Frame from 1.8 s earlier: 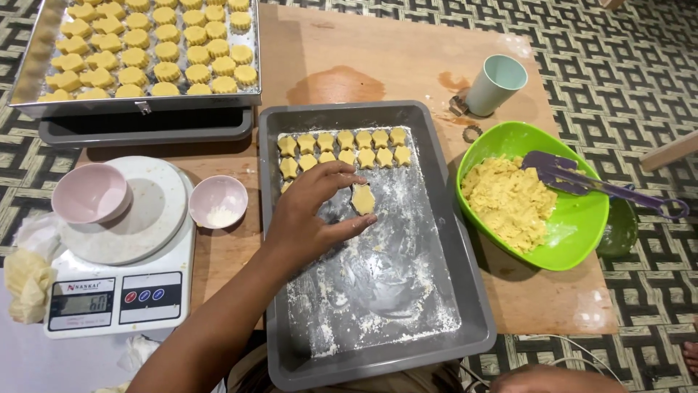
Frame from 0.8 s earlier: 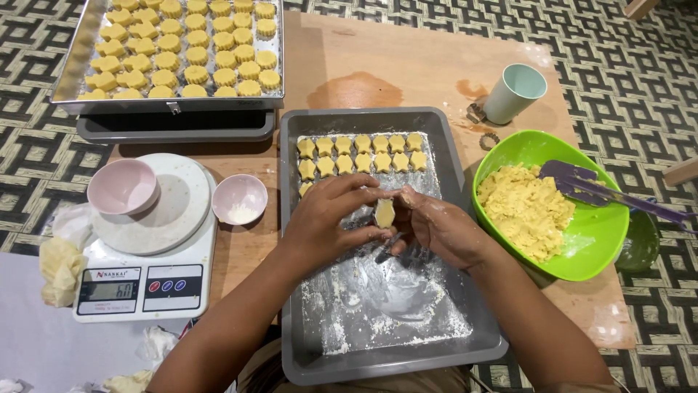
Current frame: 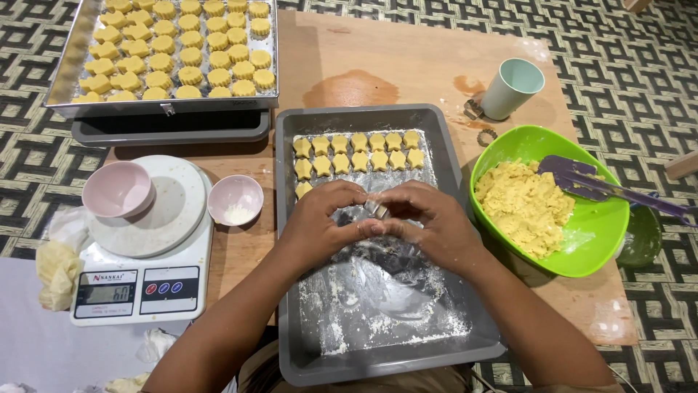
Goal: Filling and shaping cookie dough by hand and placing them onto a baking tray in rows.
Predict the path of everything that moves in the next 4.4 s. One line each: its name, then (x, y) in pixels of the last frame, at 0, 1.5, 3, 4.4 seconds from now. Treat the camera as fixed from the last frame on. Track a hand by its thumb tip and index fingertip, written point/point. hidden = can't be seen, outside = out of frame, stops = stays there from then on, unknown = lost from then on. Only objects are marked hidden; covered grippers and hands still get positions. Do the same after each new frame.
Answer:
left hand: (381, 228)/(366, 205) (378, 231)/(372, 194) (384, 234)/(384, 191) (382, 227)/(379, 188)
right hand: (381, 223)/(380, 195) (402, 202)/(375, 200) (391, 210)/(373, 208) (409, 199)/(368, 207)

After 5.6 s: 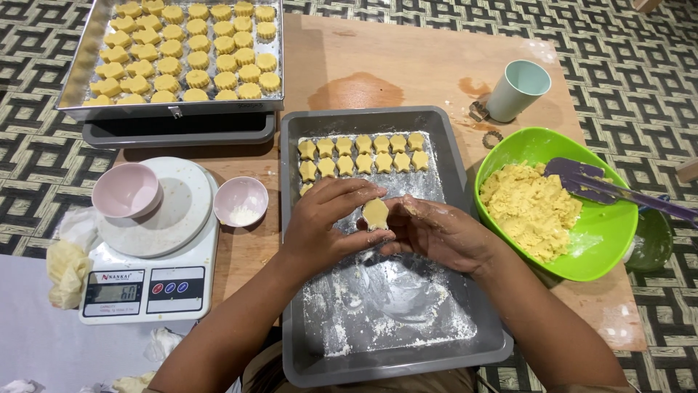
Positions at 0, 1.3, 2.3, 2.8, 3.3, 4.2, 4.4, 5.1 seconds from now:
right hand: (411, 198)/(377, 211) (413, 193)/(376, 216) (414, 193)/(378, 217) (413, 193)/(381, 218) (415, 191)/(385, 216) (415, 189)/(388, 216) stops

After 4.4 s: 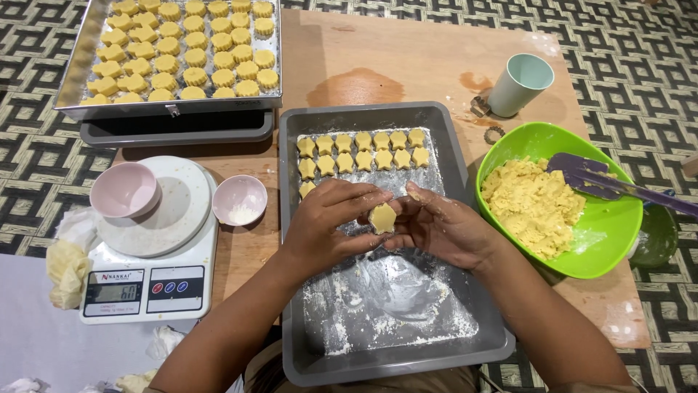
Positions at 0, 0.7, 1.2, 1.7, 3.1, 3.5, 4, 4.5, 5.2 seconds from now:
small metal cookie cutter: (381, 218) (379, 219) (376, 219) (378, 222) (370, 213) (365, 210) (365, 209) (363, 209) hidden
star-shaped dough cookie: (383, 217) (380, 217) (377, 216) (379, 220) (375, 211) (370, 208) stops
left hand: (386, 232)/(385, 196) (384, 231)/(382, 196) (383, 230)/(379, 196) (385, 233)/(383, 198) (366, 222)/(374, 198) (356, 210)/(362, 190) (356, 212)/(364, 190) stops
right hand: (416, 185)/(388, 211) (420, 181)/(390, 210) (415, 181)/(388, 211) (413, 184)/(391, 217) (378, 224)/(370, 201) (390, 208)/(374, 195) (387, 211)/(372, 189) (388, 206)/(371, 185) (388, 203)/(368, 188)

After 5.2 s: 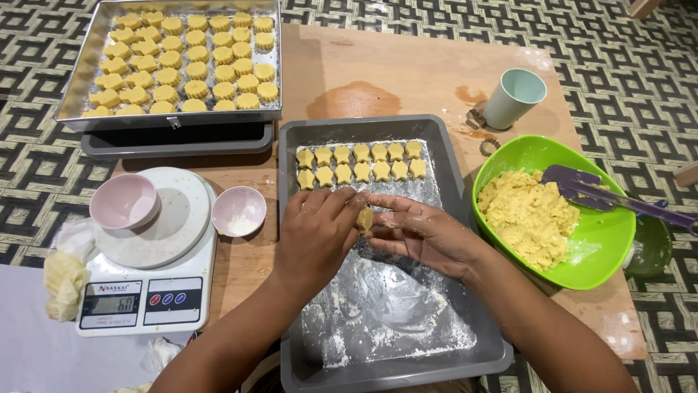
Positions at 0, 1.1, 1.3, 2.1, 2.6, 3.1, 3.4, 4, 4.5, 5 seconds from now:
small metal cookie cutter: hidden hidden hidden (337, 200) (301, 265) (295, 273) (293, 274) stops
star-shaped dough cookie: (365, 218) (363, 218) (365, 221) (377, 227) (370, 248) (375, 237) (378, 230) (384, 215) (434, 87) (343, 190)
left hand: (352, 220)/(363, 198) (351, 218)/(361, 195) (352, 216)/(361, 195) (336, 209)/(340, 181) (310, 277)/(300, 240) (305, 283)/(292, 252) (305, 281)/(290, 253) (304, 281)/(287, 253) stops
right hand: (384, 215)/(365, 199) (387, 216)/(365, 202) (385, 219)/(366, 204) (378, 225)/(361, 208) (380, 249)/(358, 211) (384, 263)/(352, 249) (381, 260)/(366, 250) (383, 225)/(364, 210) (427, 106)/(421, 43) (343, 197)/(335, 184)

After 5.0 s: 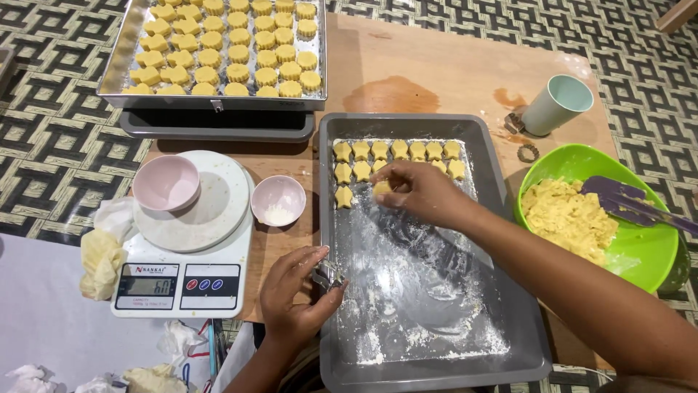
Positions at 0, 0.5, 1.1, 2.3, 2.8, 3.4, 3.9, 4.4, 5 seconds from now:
small metal cookie cutter: (327, 275) (327, 275) (327, 275) (391, 282) (396, 276) stops
star-shaped dough cookie: (382, 190) (363, 198) stops
left hand: (341, 281)/(324, 252) (341, 282)/(324, 253) (339, 281)/(324, 253) (393, 298)/(397, 259) (402, 299)/(395, 260) (401, 300)/(393, 263) (394, 301)/(390, 269) (392, 303)/(383, 263) (387, 293)/(381, 260)
right hand: (382, 198)/(373, 184) (360, 202)/(356, 190) (378, 195)/(373, 179) (446, 337)/(433, 314) unknown

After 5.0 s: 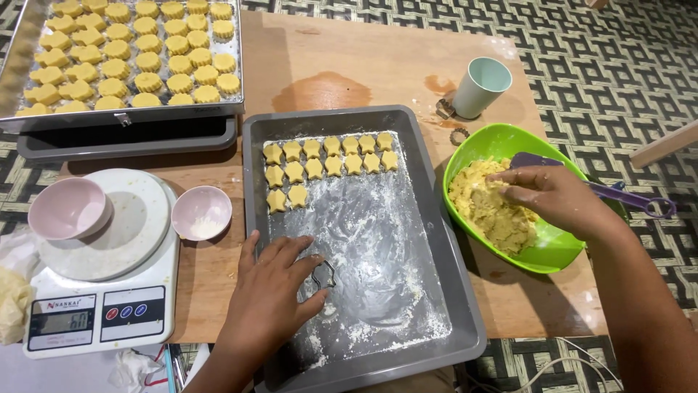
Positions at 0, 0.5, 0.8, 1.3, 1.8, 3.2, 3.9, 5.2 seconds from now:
small lump of yellow dough: hidden hidden hidden (526, 170) (512, 182) (505, 202) hidden hidden
right hand: (501, 192)/(491, 182) (507, 190)/(502, 173) (504, 212)/(478, 196) (529, 180)/(519, 155) (510, 189)/(499, 172) (479, 197)/(472, 194) (489, 181)/(480, 181) (511, 178)/(512, 188)

